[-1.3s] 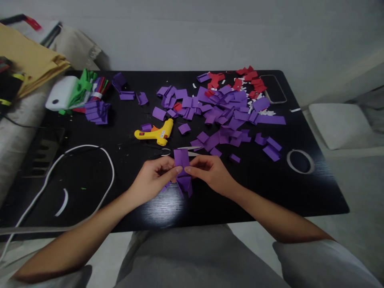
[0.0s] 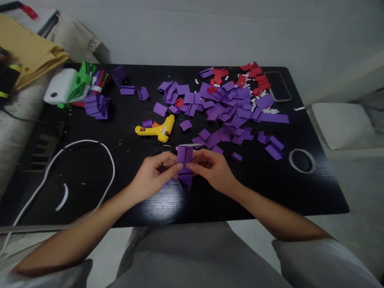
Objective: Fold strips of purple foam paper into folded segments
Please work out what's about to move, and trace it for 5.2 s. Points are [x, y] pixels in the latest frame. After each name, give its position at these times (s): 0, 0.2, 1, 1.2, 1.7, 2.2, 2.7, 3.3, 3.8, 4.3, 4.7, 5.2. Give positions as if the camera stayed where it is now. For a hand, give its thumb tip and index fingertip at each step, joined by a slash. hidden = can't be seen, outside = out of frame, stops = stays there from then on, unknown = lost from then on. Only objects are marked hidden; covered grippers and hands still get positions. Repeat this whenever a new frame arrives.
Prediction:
purple foam paper strip: [185, 166] [186, 172] [187, 175] [185, 178] [187, 178] [183, 174] [184, 174] stops
left hand: [183, 166]/[181, 168] [183, 167]/[180, 165] [183, 169]/[183, 163] [181, 166]/[181, 163] [175, 163]/[182, 165] [182, 160]/[181, 160] [184, 161]/[181, 162] [184, 165]/[181, 165] stops

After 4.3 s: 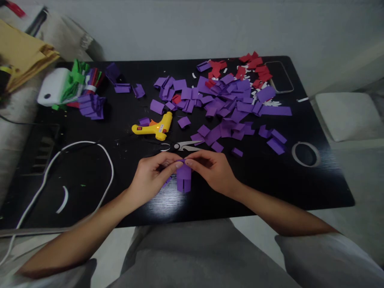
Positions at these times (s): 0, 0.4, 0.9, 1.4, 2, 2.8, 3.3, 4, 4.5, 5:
purple foam paper strip: [184, 175] [184, 176] [184, 176] [183, 176] [183, 174] [184, 174] [184, 172] [180, 169] [186, 166] [183, 166]
left hand: [183, 164]/[183, 162] [183, 164]/[182, 164] [183, 164]/[181, 164] [182, 164]/[181, 164] [182, 163]/[180, 164] [183, 164]/[181, 165] [180, 163]/[178, 164] [176, 156]/[174, 160] [178, 156]/[182, 149] [182, 164]/[178, 152]
right hand: [184, 162]/[183, 161] [184, 163]/[184, 163] [184, 164]/[184, 165] [184, 162]/[186, 163] [185, 162]/[187, 163] [184, 165]/[186, 165] [184, 163]/[188, 164] [191, 158]/[193, 158] [187, 158]/[188, 155] [188, 160]/[189, 149]

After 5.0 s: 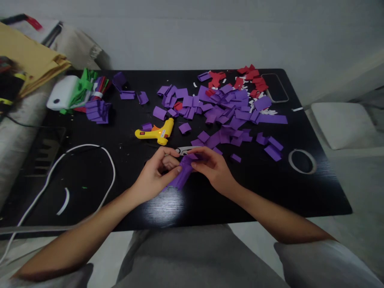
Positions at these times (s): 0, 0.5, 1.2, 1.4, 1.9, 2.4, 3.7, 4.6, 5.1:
purple foam paper strip: [184, 170] [186, 169] [181, 169] [184, 172] [183, 170] [185, 165] [184, 177] [184, 179] [184, 180]
left hand: [182, 168]/[179, 157] [177, 159]/[180, 156] [181, 164]/[173, 152] [182, 166]/[177, 155] [182, 165]/[171, 159] [182, 169]/[183, 165] [184, 170]/[182, 162] [184, 169]/[183, 168] [183, 167]/[183, 168]
right hand: [188, 164]/[190, 154] [189, 168]/[186, 163] [186, 166]/[188, 165] [183, 170]/[190, 161] [183, 180]/[191, 156] [183, 170]/[187, 166] [185, 171]/[191, 162] [185, 167]/[185, 166] [185, 168]/[185, 166]

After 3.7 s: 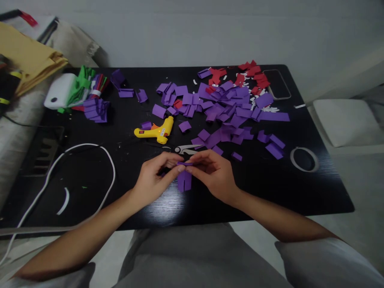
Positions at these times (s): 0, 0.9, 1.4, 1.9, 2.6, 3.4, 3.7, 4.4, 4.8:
left hand: [184, 169]/[182, 161] [184, 168]/[183, 167] [183, 167]/[183, 167] [183, 167]/[182, 168] stops
right hand: [185, 170]/[191, 161] [185, 166]/[185, 165] [185, 167]/[185, 165] [186, 167]/[186, 166] [185, 168]/[186, 168] [186, 167]/[186, 168] stops

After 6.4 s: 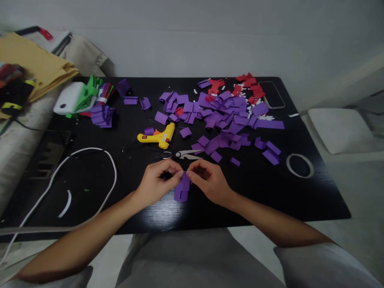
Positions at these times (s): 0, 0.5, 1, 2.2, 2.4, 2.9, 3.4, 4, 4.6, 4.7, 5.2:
purple foam paper strip: [182, 186] [182, 186] [184, 183] [181, 176] [183, 177] [187, 176] [183, 172] [184, 169] [181, 167] stops
left hand: [182, 172]/[181, 175] [182, 172]/[181, 175] [182, 169]/[180, 172] [178, 162]/[176, 165] [178, 162]/[178, 166] [181, 171]/[181, 163] [178, 162]/[174, 166] [177, 165]/[166, 156] [180, 165]/[168, 150] [181, 166]/[170, 147] [178, 162]/[172, 161]
right hand: [186, 173]/[188, 174] [186, 173]/[188, 174] [188, 170]/[190, 171] [187, 175]/[184, 163] [189, 172]/[185, 162] [186, 167]/[185, 164] [182, 178]/[184, 165] [184, 174]/[188, 164] [184, 172]/[185, 167] stops

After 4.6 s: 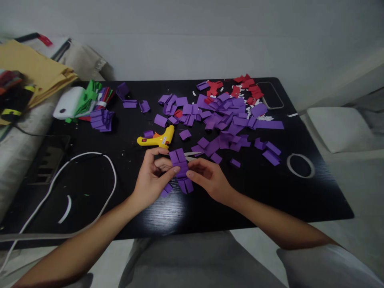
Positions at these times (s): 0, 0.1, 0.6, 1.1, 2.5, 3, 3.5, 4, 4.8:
purple foam paper strip: [181, 170] [182, 171] [180, 170] [181, 173] [199, 188] [200, 169] [210, 153] [208, 155] [204, 156]
black-handled scissors: [179, 157] [179, 157] [179, 157] [179, 157] [179, 157] [177, 158] [168, 143] [175, 157] [176, 160]
left hand: [180, 168]/[167, 153] [181, 169]/[169, 150] [178, 165]/[172, 164] [180, 167]/[174, 167] [165, 157]/[165, 146] [158, 167]/[164, 155] [156, 163]/[149, 154] [166, 172]/[158, 162] [158, 169]/[157, 161]
right hand: [184, 175]/[185, 169] [184, 175]/[186, 170] [185, 177]/[184, 171] [182, 179]/[187, 176] [187, 182]/[189, 176] [193, 165]/[196, 155] [205, 146]/[209, 141] [202, 150]/[207, 144] [199, 156]/[202, 150]

